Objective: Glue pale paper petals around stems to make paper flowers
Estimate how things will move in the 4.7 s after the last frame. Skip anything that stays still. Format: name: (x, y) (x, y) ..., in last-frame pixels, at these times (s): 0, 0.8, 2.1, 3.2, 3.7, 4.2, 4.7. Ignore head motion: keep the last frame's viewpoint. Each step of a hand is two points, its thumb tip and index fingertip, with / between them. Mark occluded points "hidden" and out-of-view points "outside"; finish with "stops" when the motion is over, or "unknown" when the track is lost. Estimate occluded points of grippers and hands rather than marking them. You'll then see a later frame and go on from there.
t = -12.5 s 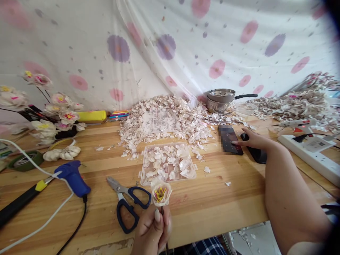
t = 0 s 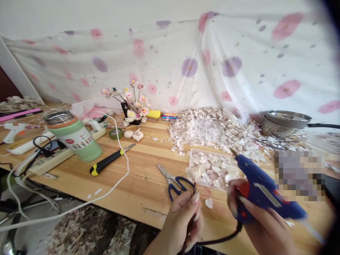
pale paper flower on brown stem: (195, 177) (204, 180) (170, 164) (202, 179) stops
blue hot glue gun: (260, 188) (242, 221) hidden (241, 221) (234, 216) (234, 213) (233, 212)
left hand: (195, 195)/(196, 215) (203, 192)/(206, 210) (181, 176)/(179, 191) (205, 191)/(210, 207) (206, 193)/(210, 200) (207, 192)/(210, 201) (208, 191)/(211, 203)
right hand: (240, 198)/(235, 186) (224, 227)/(225, 226) unknown

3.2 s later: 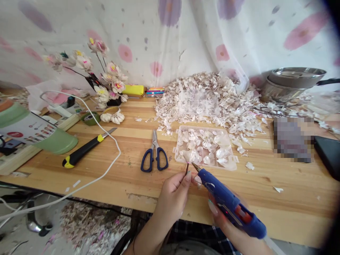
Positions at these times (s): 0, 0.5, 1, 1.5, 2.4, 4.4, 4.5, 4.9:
pale paper flower on brown stem: (189, 159) (189, 158) (189, 158) (188, 157) (190, 158) (163, 150) (131, 145) (80, 155)
blue hot glue gun: (228, 201) (222, 196) (221, 195) (221, 193) (225, 193) hidden (218, 171) (125, 136)
left hand: (191, 172)/(197, 185) (192, 173)/(198, 178) (194, 172)/(198, 179) (194, 172)/(199, 181) (194, 172)/(198, 183) (157, 165)/(170, 173) (129, 162)/(143, 169) (77, 181)/(103, 187)
right hand: (210, 201)/(213, 208) (206, 198)/(215, 209) (206, 195)/(213, 206) (206, 195)/(213, 205) (207, 193)/(211, 200) unknown

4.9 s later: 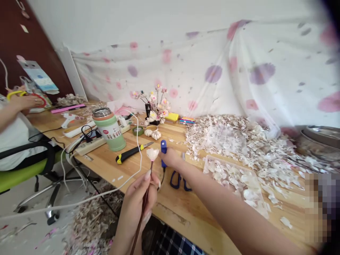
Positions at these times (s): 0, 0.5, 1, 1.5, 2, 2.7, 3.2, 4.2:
pale paper flower on brown stem: (152, 156) (164, 155) (204, 170) (214, 174) (227, 185) (236, 196) stops
pale paper petal: (224, 214) (224, 214) (224, 214) (233, 208) (243, 202) (239, 196) (238, 197) hidden
left hand: (150, 172)/(158, 184) (163, 168)/(168, 179) (202, 182)/(206, 194) (212, 185)/(217, 196) (222, 193)/(225, 210) (232, 204)/(233, 225) (231, 206)/(233, 226) (229, 203)/(229, 221)

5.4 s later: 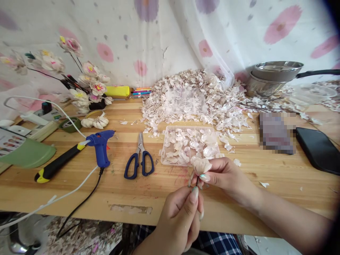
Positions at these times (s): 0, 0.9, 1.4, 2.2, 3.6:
pale paper flower on brown stem: (200, 168) (190, 160) (198, 166) stops
left hand: (197, 189)/(199, 212) (179, 183)/(181, 207) (192, 186)/(197, 211) (195, 186)/(199, 208) (192, 187)/(199, 212)
right hand: (199, 177)/(195, 182) (197, 169)/(189, 172) (199, 170)/(192, 178) (199, 173)/(190, 179) (201, 174)/(191, 179)

